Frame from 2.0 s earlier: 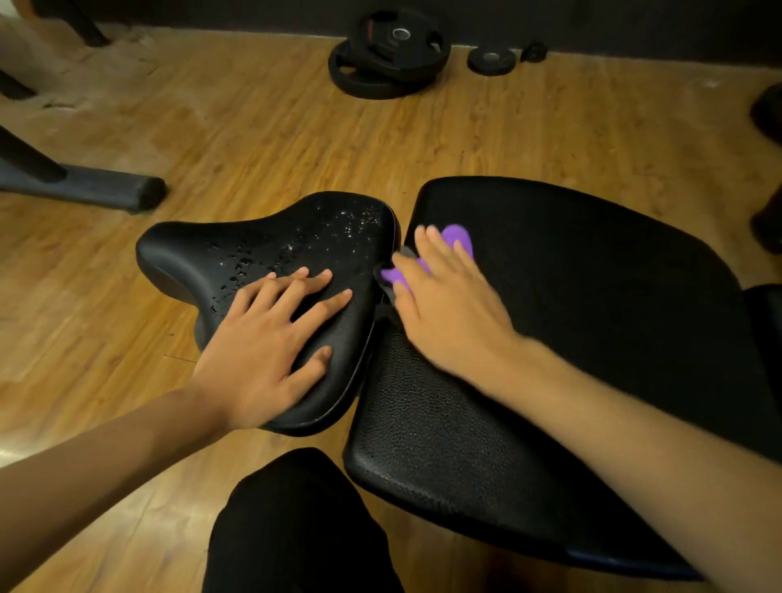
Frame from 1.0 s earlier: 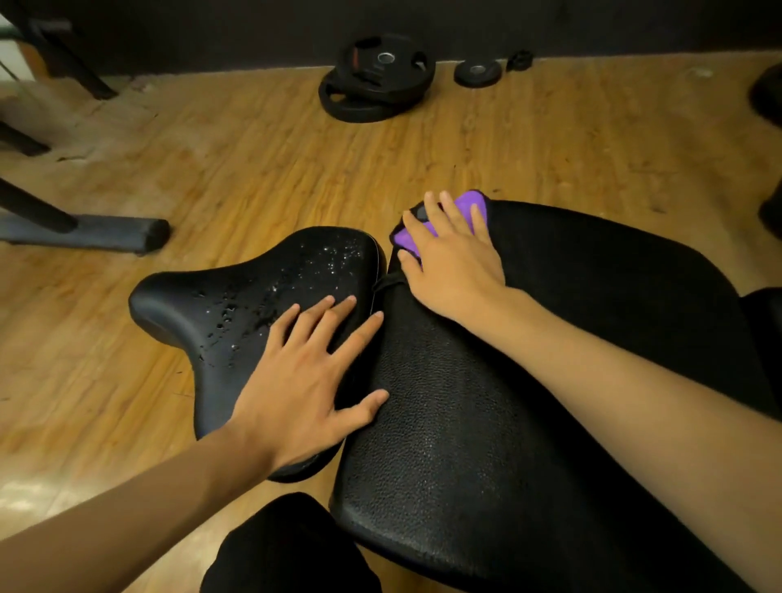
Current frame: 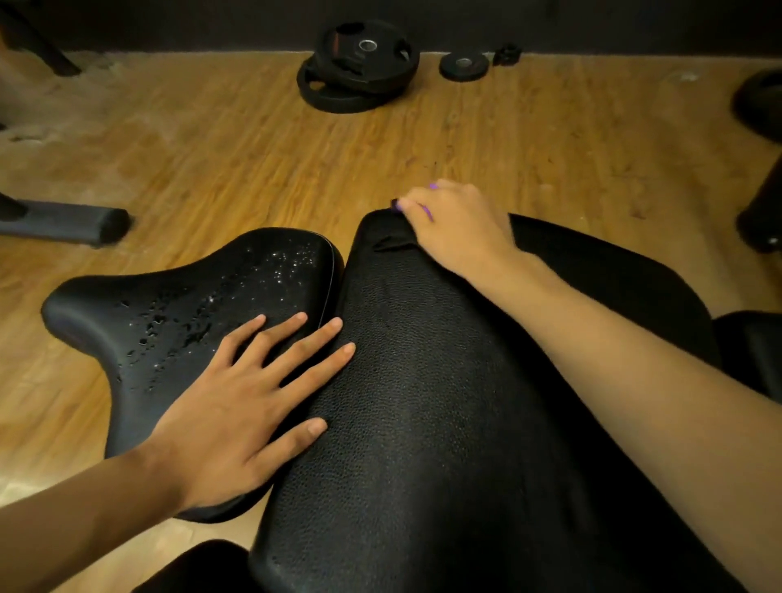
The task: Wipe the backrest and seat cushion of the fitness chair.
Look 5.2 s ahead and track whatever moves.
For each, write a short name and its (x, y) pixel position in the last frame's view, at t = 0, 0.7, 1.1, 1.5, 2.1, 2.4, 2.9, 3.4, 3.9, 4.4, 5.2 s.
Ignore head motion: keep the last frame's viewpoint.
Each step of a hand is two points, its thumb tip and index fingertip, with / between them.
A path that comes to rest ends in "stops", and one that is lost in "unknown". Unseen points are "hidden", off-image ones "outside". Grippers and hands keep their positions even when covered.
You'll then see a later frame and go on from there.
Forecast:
purple and gray cleaning cloth: (428, 205) (477, 204) (375, 206) (524, 208) (531, 213) (416, 193) (511, 209) (532, 207) (499, 197) hidden hidden
left hand: (322, 415)/(343, 347) (326, 412)/(345, 345) (329, 408)/(346, 341) (330, 410)/(348, 342) (329, 407)/(346, 342) (331, 404)/(350, 337) (331, 405)/(351, 339) (327, 404)/(347, 340) stops
right hand: (411, 197)/(407, 207) (459, 202)/(462, 221) (359, 201)/(380, 225) (501, 202)/(513, 232) (509, 208)/(520, 237) (383, 191)/(394, 205) (473, 207)/(497, 210) (513, 223)/(514, 171) (479, 197)/(483, 226) (386, 188)/(401, 221) (354, 199)/(364, 217)

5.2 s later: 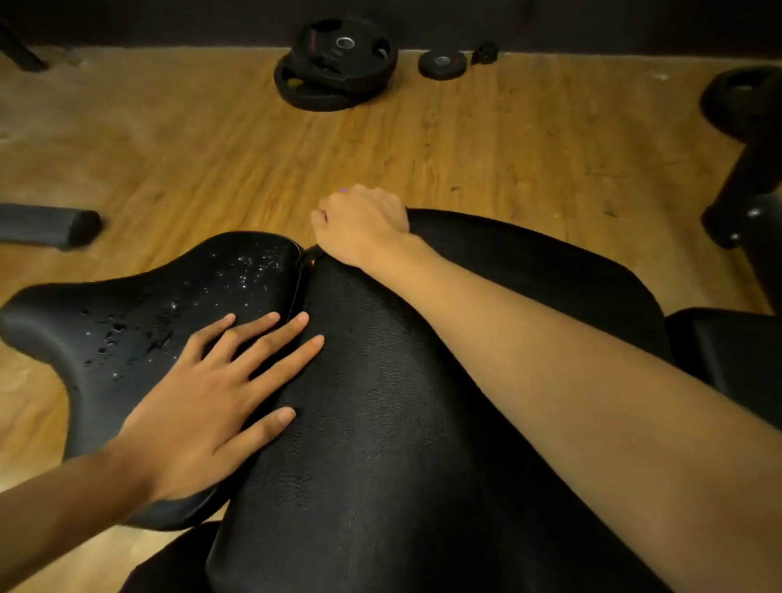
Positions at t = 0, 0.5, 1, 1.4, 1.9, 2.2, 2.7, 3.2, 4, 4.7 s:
purple and gray cleaning cloth: hidden (531, 212) (535, 220) (394, 194) (365, 199) (347, 202) (339, 258) (316, 265) (251, 309) (288, 235)
left hand: (291, 405)/(312, 341) (297, 405)/(316, 340) (292, 402)/(315, 341) (293, 398)/(317, 339) (296, 394)/(319, 337) (299, 393)/(320, 335) (281, 391)/(273, 343) (165, 408)/(198, 338) (160, 397)/(195, 342) (153, 391)/(193, 341)
right hand: (321, 204)/(332, 222) (512, 211)/(508, 232) (509, 228)/(505, 234) (374, 202)/(369, 219) (600, 233)/(591, 273) (330, 208)/(337, 216) (305, 296)/(292, 275) (283, 293)/(297, 275) (209, 314)/(246, 267) (267, 237)/(302, 221)

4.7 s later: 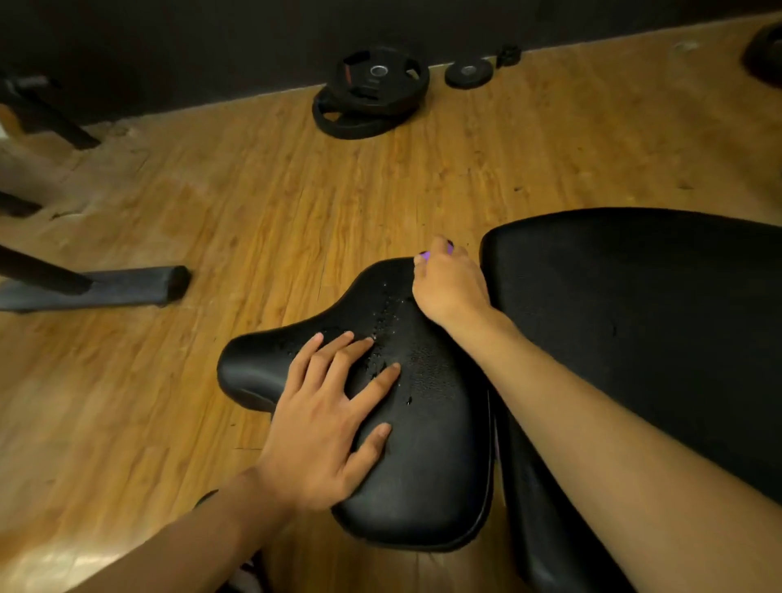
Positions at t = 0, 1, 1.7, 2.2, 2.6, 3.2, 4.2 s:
purple and gray cleaning cloth: (436, 256) (439, 290) (427, 280) (424, 287) (433, 319) (424, 286) (425, 331)
left hand: (390, 417)/(393, 367) (382, 419)/(389, 373) (386, 414)/(379, 365) (405, 440)/(385, 368) (406, 449)/(386, 375) stops
right hand: (422, 260)/(443, 240) (412, 310)/(431, 278) (405, 290)/(414, 256) (400, 304)/(400, 266) (409, 344)/(415, 303) (409, 294)/(416, 264) (401, 355)/(403, 304)

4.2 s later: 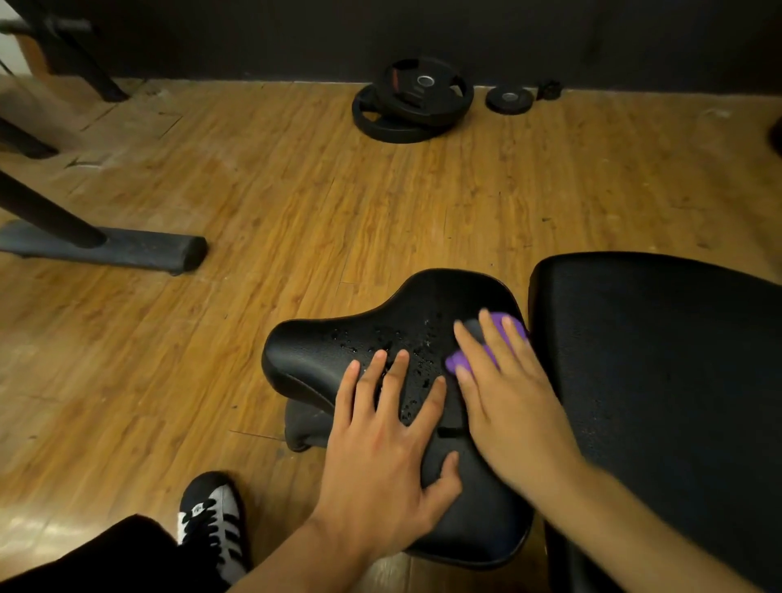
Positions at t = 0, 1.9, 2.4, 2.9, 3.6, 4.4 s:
purple and gray cleaning cloth: (485, 345) hidden hidden (418, 323) (436, 266) (482, 317)
left hand: (450, 457)/(435, 384) (439, 452)/(425, 388) (436, 446)/(422, 385) (432, 448)/(420, 386) (433, 438)/(418, 380) (428, 435)/(415, 379)

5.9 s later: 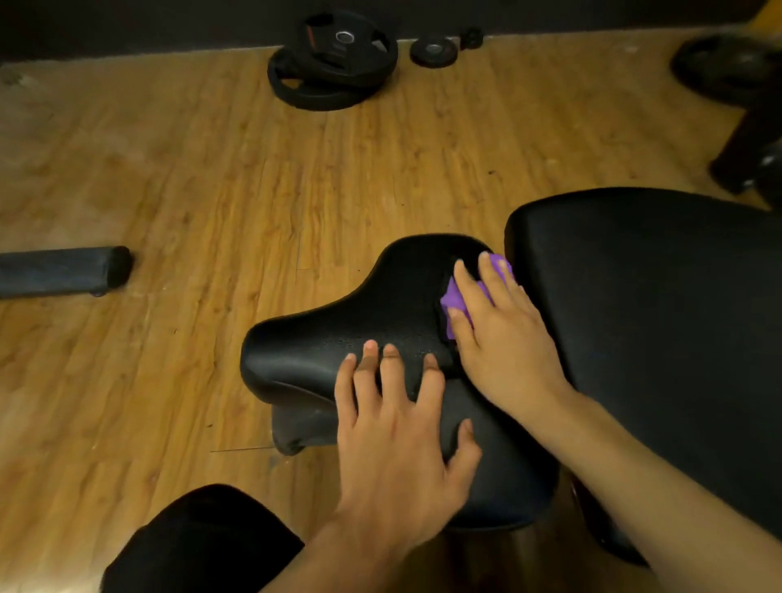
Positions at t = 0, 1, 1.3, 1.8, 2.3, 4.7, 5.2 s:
purple and gray cleaning cloth: (474, 293) (465, 276) (445, 243) (457, 255) (466, 266) hidden hidden
left hand: (455, 428)/(413, 373) (468, 426)/(420, 386) (468, 433)/(412, 377) (478, 447)/(427, 386) (462, 442)/(421, 378) (442, 433)/(435, 369) (442, 429)/(436, 370)
right hand: (459, 304)/(465, 261) (446, 293)/(453, 246) (447, 239)/(451, 237) (453, 252)/(460, 240) (457, 262)/(467, 232) unknown

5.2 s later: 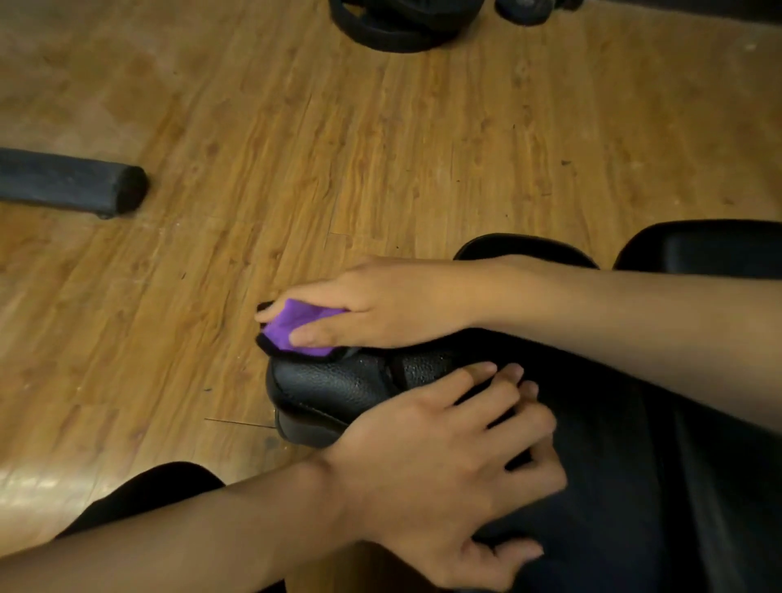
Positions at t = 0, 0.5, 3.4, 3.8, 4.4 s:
purple and gray cleaning cloth: hidden (451, 272) hidden hidden (602, 329)
left hand: (525, 519)/(518, 428) (518, 521)/(515, 426) (520, 517)/(519, 417) (519, 516)/(515, 416) (502, 520)/(503, 411)

